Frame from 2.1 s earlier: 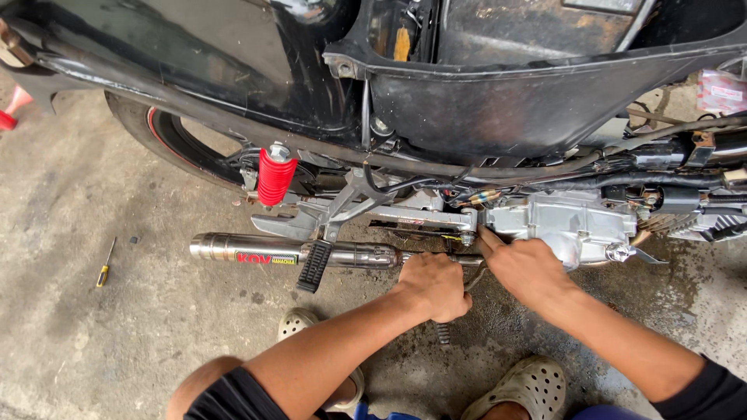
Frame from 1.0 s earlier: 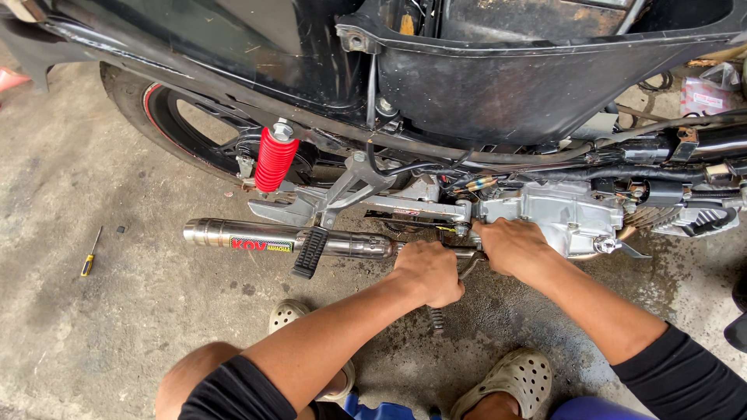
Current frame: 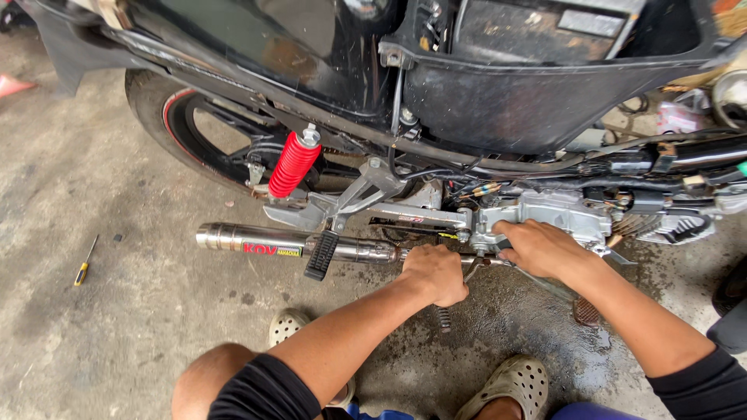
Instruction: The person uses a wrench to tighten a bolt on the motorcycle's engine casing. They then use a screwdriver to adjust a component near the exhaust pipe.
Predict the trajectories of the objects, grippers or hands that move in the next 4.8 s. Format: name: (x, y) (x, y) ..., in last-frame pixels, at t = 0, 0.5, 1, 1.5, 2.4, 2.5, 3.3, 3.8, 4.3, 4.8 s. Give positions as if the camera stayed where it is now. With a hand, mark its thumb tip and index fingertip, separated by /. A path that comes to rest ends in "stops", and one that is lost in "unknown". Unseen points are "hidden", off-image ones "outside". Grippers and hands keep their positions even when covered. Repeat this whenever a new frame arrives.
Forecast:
kick-start lever with ribbed rubber grip: (444, 313) (477, 312) (491, 312) stops
small dark abrasive pad: (502, 243) (537, 263) (542, 294) (520, 261) (489, 216) (488, 219) (482, 218) (488, 236) (481, 226) (480, 218)
left hand: (458, 281)/(444, 285) (487, 265)/(462, 282) (449, 288)/(477, 245) (448, 260)/(463, 254) (518, 284)/(514, 278) (517, 281)/(515, 281) (510, 273)/(498, 266) (512, 268)/(507, 272) (509, 258)/(480, 228) (512, 238)/(479, 218)
right hand: (509, 255)/(500, 237) (555, 274)/(543, 260) (551, 307)/(538, 283) (532, 258)/(517, 254) (507, 239)/(504, 239) (503, 239)/(498, 240) (489, 235)/(484, 237) (501, 225)/(496, 229) (522, 208)/(516, 218) (523, 207)/(516, 218)

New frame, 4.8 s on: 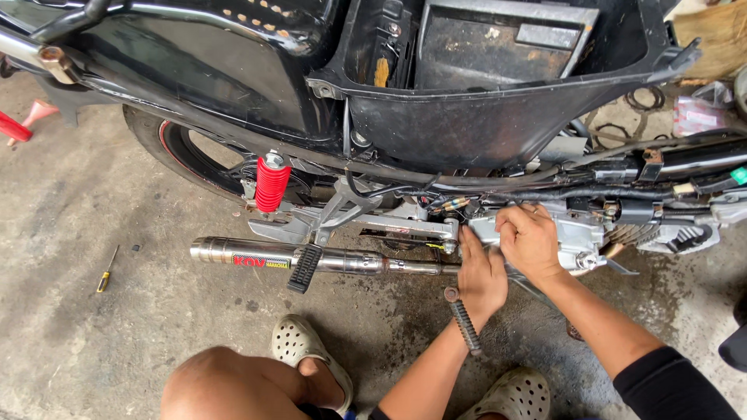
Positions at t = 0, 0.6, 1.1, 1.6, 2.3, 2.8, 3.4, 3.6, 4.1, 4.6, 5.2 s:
left hand: (495, 248)/(465, 227) (494, 250)/(464, 230) (495, 251)/(465, 228) (503, 261)/(467, 239) (507, 255)/(465, 226) (491, 262)/(470, 240) (494, 260)/(470, 242) (493, 241)/(464, 225) (491, 249)/(464, 231) (497, 259)/(467, 241) (499, 255)/(466, 236)

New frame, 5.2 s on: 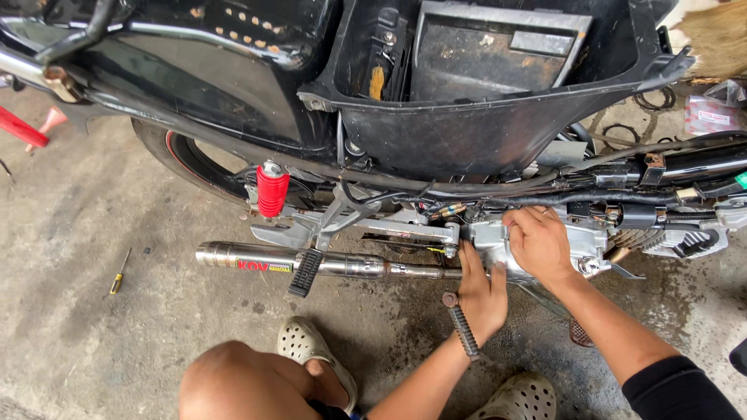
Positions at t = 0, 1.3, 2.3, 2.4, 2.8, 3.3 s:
small dark abrasive pad: (466, 236) (466, 237) (470, 246) (470, 247) (477, 261) hidden
left hand: (499, 261)/(466, 241) (508, 262)/(467, 242) (509, 269)/(480, 248) (509, 273)/(480, 250) (505, 306)/(488, 272) (494, 310)/(483, 271)
right hand: (517, 222)/(506, 224) (516, 220)/(506, 222) (517, 220)/(505, 224) (517, 221)/(505, 224) (503, 229)/(490, 226) (465, 259)/(469, 237)

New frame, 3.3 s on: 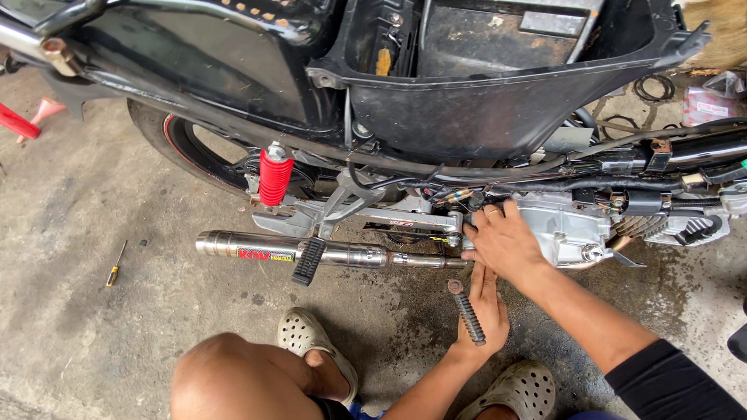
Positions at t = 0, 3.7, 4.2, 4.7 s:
left hand: (497, 300)/(487, 261) (549, 346)/(564, 337) (526, 329)/(516, 299) (508, 313)/(506, 267)

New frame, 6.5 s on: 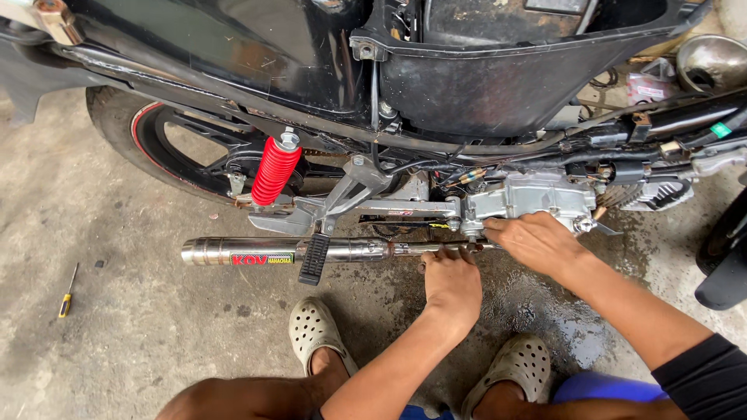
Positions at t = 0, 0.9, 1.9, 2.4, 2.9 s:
kick-start lever with ribbed rubber grip: (451, 286) (447, 300) (448, 305) (449, 298) hidden
left hand: (460, 280)/(452, 268) (463, 263)/(465, 229) (457, 264)/(465, 230) (468, 278)/(465, 228) (471, 282)/(465, 230)
right hand: (517, 238)/(498, 237) (521, 231)/(491, 227) (506, 229)/(484, 230) (506, 230)/(489, 231) (510, 233)/(492, 232)

